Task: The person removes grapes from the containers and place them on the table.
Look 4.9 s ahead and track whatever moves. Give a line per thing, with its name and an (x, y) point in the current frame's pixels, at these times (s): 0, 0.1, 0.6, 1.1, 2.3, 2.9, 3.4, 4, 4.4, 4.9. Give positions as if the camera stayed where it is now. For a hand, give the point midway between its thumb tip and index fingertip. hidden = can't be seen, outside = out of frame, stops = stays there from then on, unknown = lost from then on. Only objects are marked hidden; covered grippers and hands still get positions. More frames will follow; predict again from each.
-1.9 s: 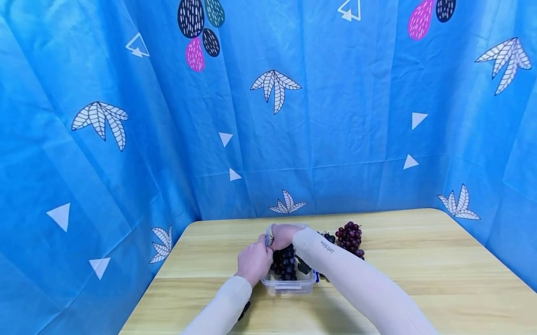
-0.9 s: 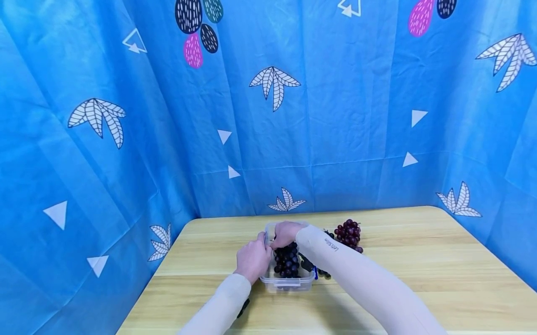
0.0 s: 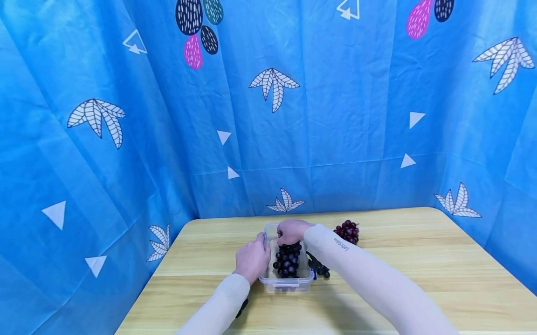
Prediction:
dark purple grape bunch: (288, 258) (288, 258) (290, 257) (290, 251) (319, 228) (357, 221) (382, 232) (400, 245) (395, 246) (383, 245)
right hand: (278, 242) (279, 243) (279, 243) (280, 238) (310, 209) (347, 202) (371, 215) (387, 227) (382, 226) (371, 225)

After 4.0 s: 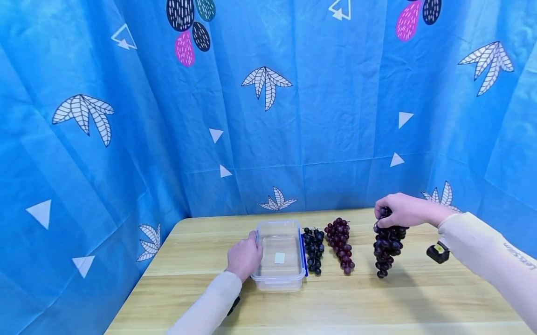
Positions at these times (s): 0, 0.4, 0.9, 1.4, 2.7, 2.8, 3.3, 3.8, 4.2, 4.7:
dark purple grape bunch: (388, 242) (384, 242) (372, 242) (368, 241) (363, 242) stops
right hand: (376, 224) (371, 224) (361, 222) (357, 220) (351, 217) (350, 218) (352, 223) (353, 224) stops

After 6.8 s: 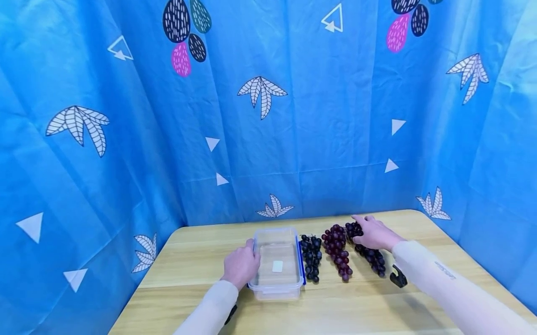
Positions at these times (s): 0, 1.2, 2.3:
left hand: (252, 247) (252, 246) (261, 239)
right hand: (350, 229) (349, 228) (327, 226)

